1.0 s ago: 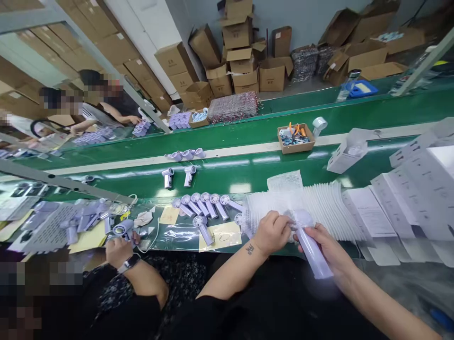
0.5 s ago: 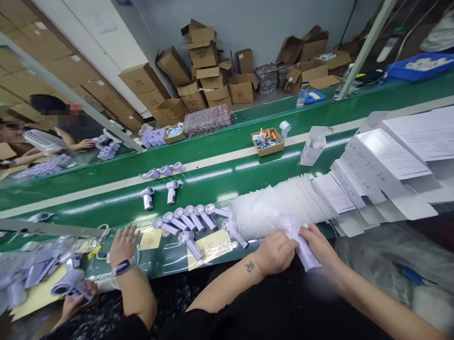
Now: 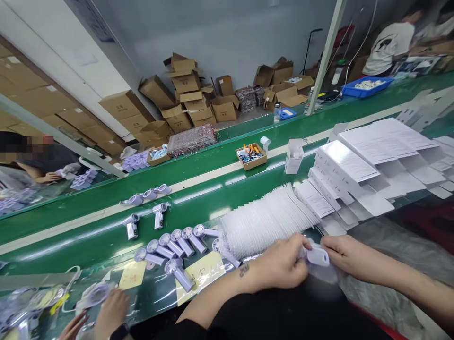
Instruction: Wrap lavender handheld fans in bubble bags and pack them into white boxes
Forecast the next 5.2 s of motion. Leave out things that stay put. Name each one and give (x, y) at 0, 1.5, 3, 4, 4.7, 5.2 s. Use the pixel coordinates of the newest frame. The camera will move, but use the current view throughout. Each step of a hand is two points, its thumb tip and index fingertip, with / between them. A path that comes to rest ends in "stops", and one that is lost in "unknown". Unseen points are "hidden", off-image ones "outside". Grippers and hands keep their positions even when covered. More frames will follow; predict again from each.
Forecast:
lavender handheld fan: (314, 255) (245, 163) hidden hidden hidden hidden
lavender handheld fan: (226, 252) hidden hidden (254, 229) (257, 226) (265, 243)
clear bubble bag: (312, 257) (241, 163) hidden hidden hidden hidden
clear bubble bag: hidden hidden hidden (238, 235) (224, 222) (233, 212)
white fan box: (316, 204) (253, 174) (285, 163) stops
left hand: (294, 253)/(300, 239) (235, 164)/(233, 166) unknown
right hand: (323, 250)/(335, 263) (263, 172)/(258, 169) (242, 234)/(247, 234) (248, 225)/(250, 231) (256, 225)/(248, 216) (256, 242)/(253, 232)

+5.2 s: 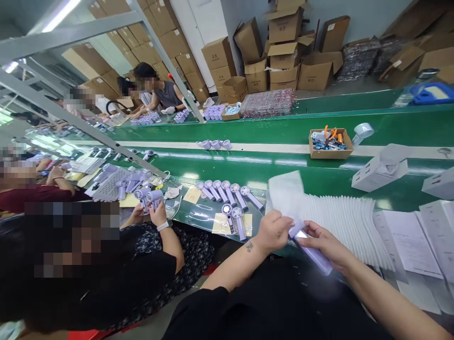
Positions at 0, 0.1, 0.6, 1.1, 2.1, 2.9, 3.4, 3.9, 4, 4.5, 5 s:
lavender handheld fan: (309, 246) (312, 247) (331, 255) (373, 291) (299, 167) (326, 157) hidden hidden hidden hidden hidden
lavender handheld fan: (238, 221) (238, 221) (238, 221) (238, 221) (238, 221) (238, 221) (238, 221) (243, 216) (261, 218) (303, 232) (313, 234)
clear bubble bag: (287, 196) (291, 195) (312, 201) (368, 285) (295, 166) (326, 155) hidden hidden hidden hidden hidden
clear bubble bag: hidden hidden hidden hidden hidden hidden hidden hidden hidden (268, 211) (282, 197)
white fan box: (404, 246) (404, 246) (404, 246) (404, 246) (399, 179) (313, 171) (362, 171) stops
left hand: (285, 220)/(287, 221) (285, 230)/(289, 228) (301, 239)/(304, 239) (345, 264)/(352, 268) (286, 163)/(281, 162) (327, 162)/(323, 157) (277, 187)/(277, 186) (249, 219)/(247, 226) (260, 219)/(260, 227) (267, 210)/(265, 210) (304, 201)/(303, 199)
right hand: (300, 238)/(297, 226) (303, 238)/(302, 228) (327, 246)/(333, 239) (390, 297)/(396, 305) (404, 198)/(390, 189) (325, 175)/(324, 167) unknown

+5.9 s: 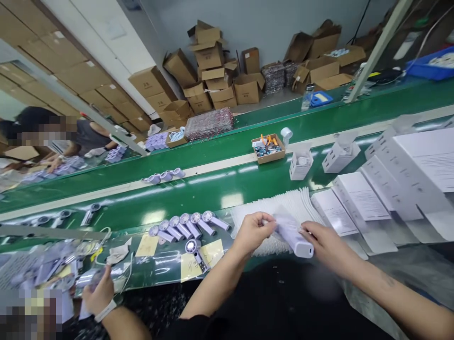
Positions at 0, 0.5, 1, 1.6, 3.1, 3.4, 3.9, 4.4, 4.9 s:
lavender handheld fan: (293, 237) (306, 252) (251, 203) (267, 164) hidden hidden hidden hidden hidden
lavender handheld fan: (195, 254) (195, 254) (195, 254) (195, 254) (197, 251) (218, 244) (258, 242) (266, 234) (261, 233)
clear bubble bag: (285, 228) (302, 248) (248, 202) (265, 166) hidden hidden hidden hidden hidden
clear bubble bag: hidden hidden hidden hidden hidden hidden (241, 239) (220, 237) (217, 232)
white fan box: (336, 217) (336, 217) (333, 210) (270, 175) (294, 163) stops
left hand: (279, 224)/(278, 225) (295, 244)/(291, 230) (233, 194)/(233, 196) (257, 164)/(255, 165) (208, 261)/(203, 266) (228, 258)/(227, 260) (241, 252)/(243, 250) (210, 226)/(211, 235) (214, 229)/(212, 232)
right hand: (298, 232)/(304, 241) (317, 230)/(312, 235) (349, 218)/(352, 222) (276, 177)/(273, 167) (259, 203)/(259, 195) (230, 249)/(237, 237) (259, 245)/(263, 236) (264, 231)/(265, 227) (259, 232)/(262, 227)

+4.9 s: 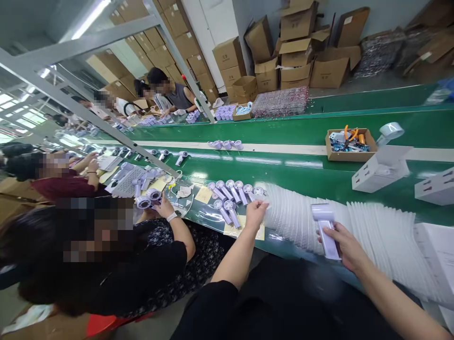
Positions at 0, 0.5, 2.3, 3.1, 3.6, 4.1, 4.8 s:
lavender handheld fan: (326, 230) (322, 250) (377, 240) (356, 153) (363, 167) hidden hidden
clear bubble bag: (273, 208) (286, 219) (365, 236) (347, 154) (358, 169) hidden hidden
white fan box: hidden outside outside (333, 179) (346, 175) (375, 175) (375, 175)
left hand: (271, 203)/(268, 205) (297, 223)/(300, 224) (355, 214)/(346, 214) (341, 153)/(332, 152) (369, 188)/(369, 172) (274, 213)/(268, 210) (275, 202)/(276, 206)
right hand: (322, 228)/(323, 224) (319, 249)/(312, 237) (451, 274)/outside (359, 178)/(353, 179) (363, 181)/(360, 177) unknown

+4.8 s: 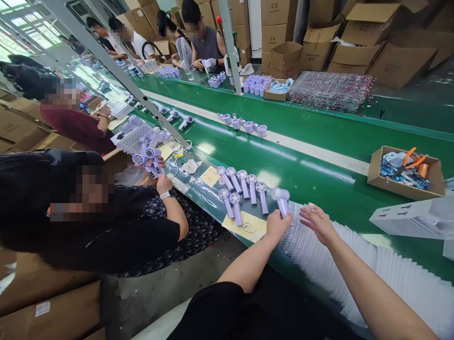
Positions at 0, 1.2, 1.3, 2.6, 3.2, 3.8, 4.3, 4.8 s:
lavender handheld fan: (282, 202) (357, 313) (361, 317) outside outside outside (432, 213) (448, 217)
clear bubble bag: hidden (322, 254) (318, 257) (364, 339) outside outside (430, 209) (451, 215)
white fan box: hidden outside outside outside outside outside (377, 209) (383, 207)
left hand: (289, 215)/(287, 218) (347, 269)/(334, 260) (346, 273)/(335, 267) (366, 318)/(358, 317) outside unknown
right hand: (302, 210)/(298, 211) (357, 313)/(337, 277) (365, 318)/(342, 279) outside/(384, 326) outside outside (408, 236)/(418, 228) (403, 232)/(413, 227)

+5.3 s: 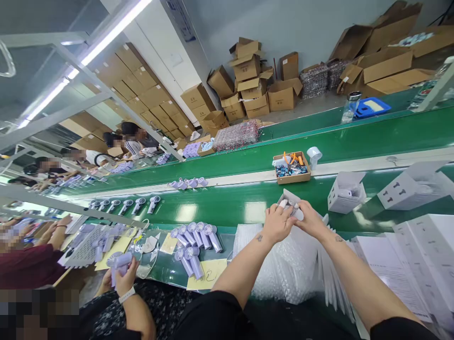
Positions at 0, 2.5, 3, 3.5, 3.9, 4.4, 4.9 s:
lavender handheld fan: (195, 262) (203, 266) (244, 284) (358, 331) outside outside outside
clear bubble bag: hidden hidden hidden (318, 282) (322, 260) (312, 285) (311, 295)
white fan box: (289, 208) (324, 180) stops
left hand: (292, 221)/(291, 212) (193, 277)/(203, 279) (239, 293)/(238, 294) (326, 326)/(328, 339) (329, 298)/(328, 288) (304, 292)/(307, 296) (308, 331)/(315, 336)
right hand: (292, 220)/(293, 209) (296, 292)/(295, 288) (290, 331)/(285, 306) (354, 321)/(344, 305) outside outside/(332, 324) outside/(333, 311)

